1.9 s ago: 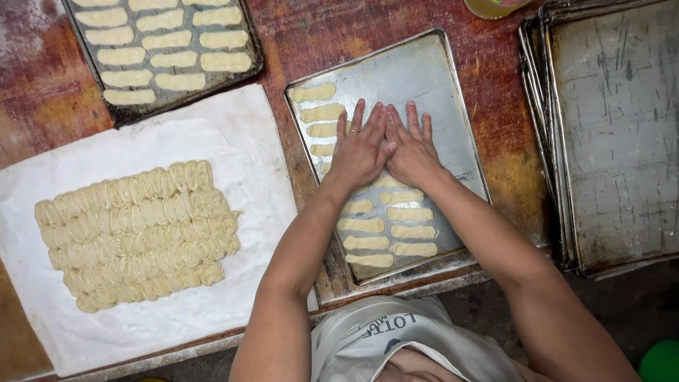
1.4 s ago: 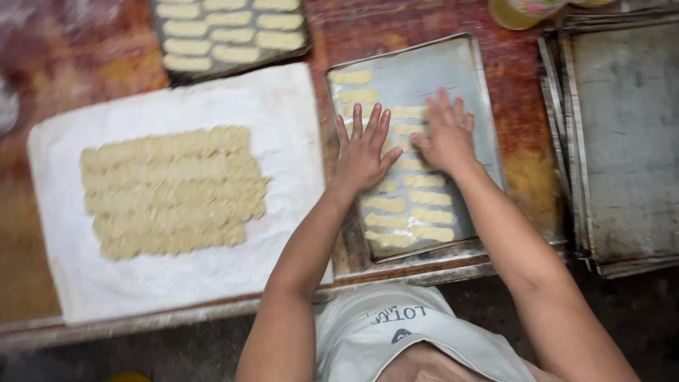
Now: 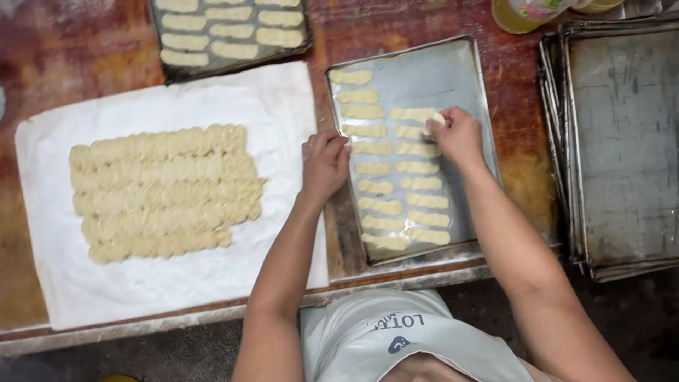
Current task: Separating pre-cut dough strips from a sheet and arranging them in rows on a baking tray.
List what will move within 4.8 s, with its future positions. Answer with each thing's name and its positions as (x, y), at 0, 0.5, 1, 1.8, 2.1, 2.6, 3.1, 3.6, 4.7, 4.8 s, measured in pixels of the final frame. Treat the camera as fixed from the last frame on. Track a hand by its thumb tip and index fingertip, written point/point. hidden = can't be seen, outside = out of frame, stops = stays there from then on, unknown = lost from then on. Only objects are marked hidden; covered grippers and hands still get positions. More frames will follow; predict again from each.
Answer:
pale dough strip: (435, 122) (404, 104) (405, 114) (407, 96) stops
pale dough strip: hidden hidden hidden hidden (221, 239) (381, 154) (401, 81) hidden (402, 78) (402, 78)
left hand: (349, 147)/(347, 141) (401, 107)/(402, 98) (422, 118)/(407, 94) (206, 238)/(204, 233) (215, 242)/(214, 241) (283, 179)/(285, 174) (393, 86)/(393, 76) (414, 84)/(406, 68) (205, 241)/(204, 235) (203, 238)/(203, 235)
right hand: (433, 122)/(440, 119) (408, 107)/(406, 99) (404, 123)/(410, 94) (261, 228)/(255, 223) (229, 246)/(232, 242) (377, 159)/(380, 150) (421, 80)/(421, 72) (407, 100)/(405, 72) (221, 245)/(216, 236) (221, 240)/(220, 234)

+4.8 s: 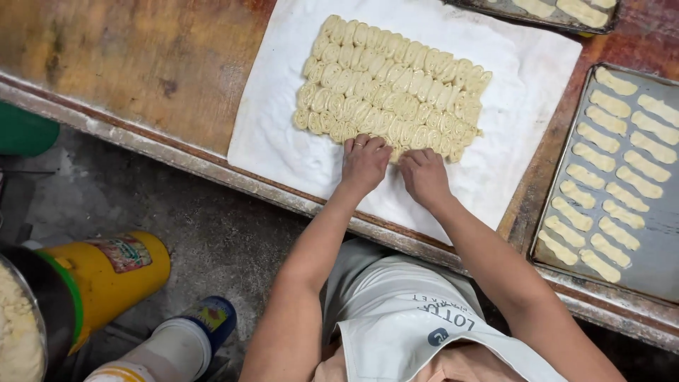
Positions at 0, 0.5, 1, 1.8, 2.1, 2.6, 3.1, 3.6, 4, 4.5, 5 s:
pale dough strip: (396, 155) (517, 161) (642, 99) (663, 94) (672, 92) stops
pale dough strip: hidden hidden hidden hidden hidden hidden (391, 154) (454, 157) (655, 267) (645, 273) (639, 269)
left hand: (389, 156)/(389, 153) (436, 144)/(437, 139) (650, 98)/(647, 92) outside outside/(667, 86) (622, 130)/(621, 109) (380, 155)/(380, 152) (378, 159)/(378, 159) (573, 218)/(579, 210) (635, 277)/(650, 268) (642, 274)/(648, 268)
right hand: (401, 166)/(401, 161) (533, 160)/(530, 158) (669, 99)/(669, 99) (649, 118)/(663, 93) (661, 112)/(675, 98) (635, 151)/(639, 137) (413, 170)/(409, 163) (462, 161)/(461, 158) (646, 267)/(654, 267) (641, 283)/(647, 270) (635, 270)/(632, 271)

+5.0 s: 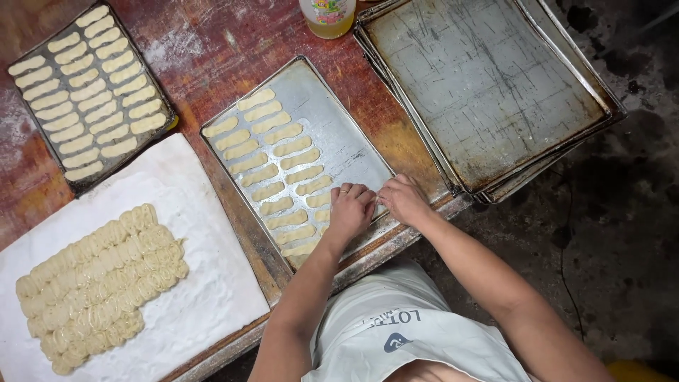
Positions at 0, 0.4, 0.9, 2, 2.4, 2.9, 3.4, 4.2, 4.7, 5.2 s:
pale dough strip: (378, 199) (377, 199) (377, 226) (369, 207) stops
pale dough strip: hidden hidden hidden (192, 261) (320, 201) (367, 184) (366, 188) (355, 195) stops
pale dough strip: hidden hidden hidden hidden hidden hidden hidden hidden (188, 242) (361, 165)
left hand: (374, 205)/(373, 198) (373, 204)/(368, 203) (386, 226)/(368, 197) (183, 269)/(184, 264) (221, 244)/(215, 234) (364, 193)/(361, 181) (369, 192)/(360, 173) (224, 238)/(217, 234) (179, 258)/(180, 255) (291, 196)/(287, 189)
right hand: (380, 200)/(383, 200) (383, 199)/(383, 199) (380, 226)/(379, 194) (194, 271)/(198, 266) (313, 212)/(316, 201) (369, 192)/(365, 180) (374, 201)/(364, 177) (281, 217)/(287, 213) (195, 251)/(194, 247) (356, 165)/(359, 160)

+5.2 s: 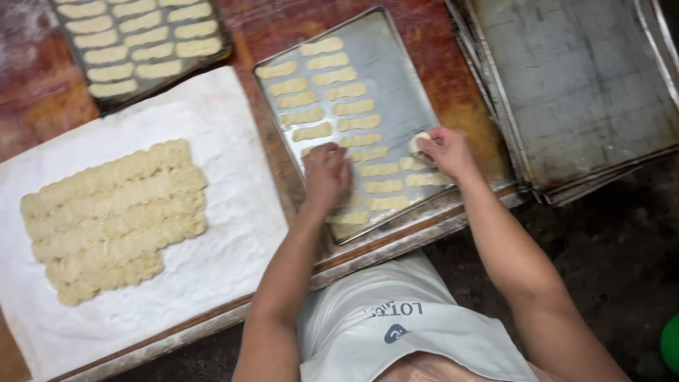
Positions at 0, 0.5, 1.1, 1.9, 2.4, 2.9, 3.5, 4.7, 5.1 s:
metal baking tray: (356, 124) (356, 124) (356, 124) (350, 132) stops
pale dough strip: (420, 143) (409, 149) (419, 164) (399, 168) stops
pale dough strip: hidden hidden hidden hidden hidden (199, 223) (341, 182) (395, 169) (393, 150)
left hand: (348, 162)/(346, 154) (410, 156)/(410, 145) (441, 173)/(421, 148) (309, 202)/(295, 181) (306, 206)/(291, 188) (188, 233)/(184, 228) (239, 206)/(237, 196) (411, 175)/(398, 149) (387, 181)/(380, 150)
right hand: (418, 142)/(421, 137) (416, 151)/(414, 145) (421, 177)/(421, 150) (408, 158)/(432, 137) (409, 155)/(418, 133) (217, 237)/(207, 225) (339, 184)/(345, 175) (398, 181)/(399, 151) (387, 170)/(403, 140)

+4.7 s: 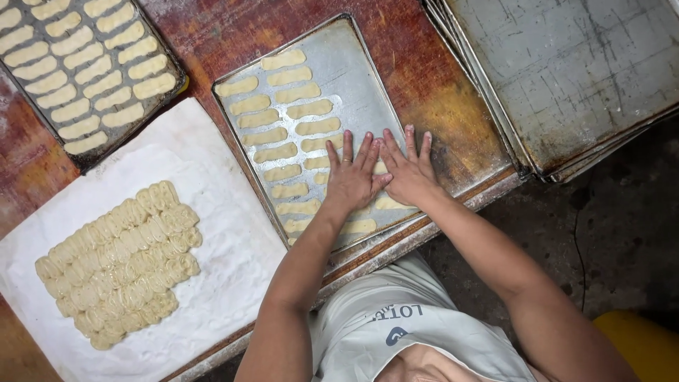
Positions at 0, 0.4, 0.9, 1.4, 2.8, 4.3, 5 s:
pale dough strip: (380, 166) (377, 143) stops
pale dough strip: hidden hidden (166, 299) (197, 278) (375, 124) stops
pale dough strip: hidden hidden hidden hidden hidden (164, 300) (387, 108)
left hand: (395, 174)/(378, 145) (370, 184)/(359, 152) (157, 308)/(153, 303) (149, 311)/(143, 304) (367, 128)/(365, 117) (154, 314)/(152, 309) (311, 155)/(309, 147)
right hand: (385, 178)/(382, 146) (372, 168)/(384, 133) (180, 305)/(174, 298) (200, 279)/(195, 275) (375, 133)/(379, 115) (174, 305)/(177, 299) (378, 115)/(388, 105)

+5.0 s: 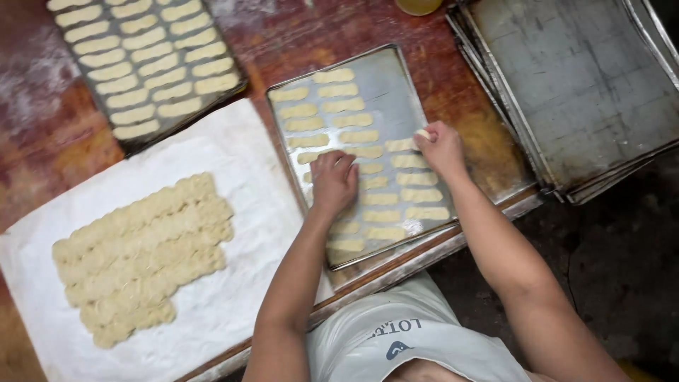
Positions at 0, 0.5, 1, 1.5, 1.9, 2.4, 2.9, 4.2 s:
pale dough strip: (423, 134) (402, 130) (408, 142) (402, 127) (402, 127) (402, 127) (402, 127) hidden
pale dough strip: hidden hidden hidden hidden hidden (173, 306) (360, 166) (405, 120)
left hand: (356, 167)/(354, 159) (402, 135)/(401, 125) (423, 144)/(410, 119) (381, 154)/(364, 127) (183, 284)/(174, 282) (161, 313)/(165, 308) (286, 195)/(286, 188) (420, 117)/(405, 98)
right hand: (416, 138)/(425, 130) (407, 132)/(406, 129) (411, 150)/(410, 127) (393, 148)/(405, 121) (238, 270)/(227, 261) (185, 310)/(185, 305) (356, 170)/(361, 159) (409, 128)/(404, 108)

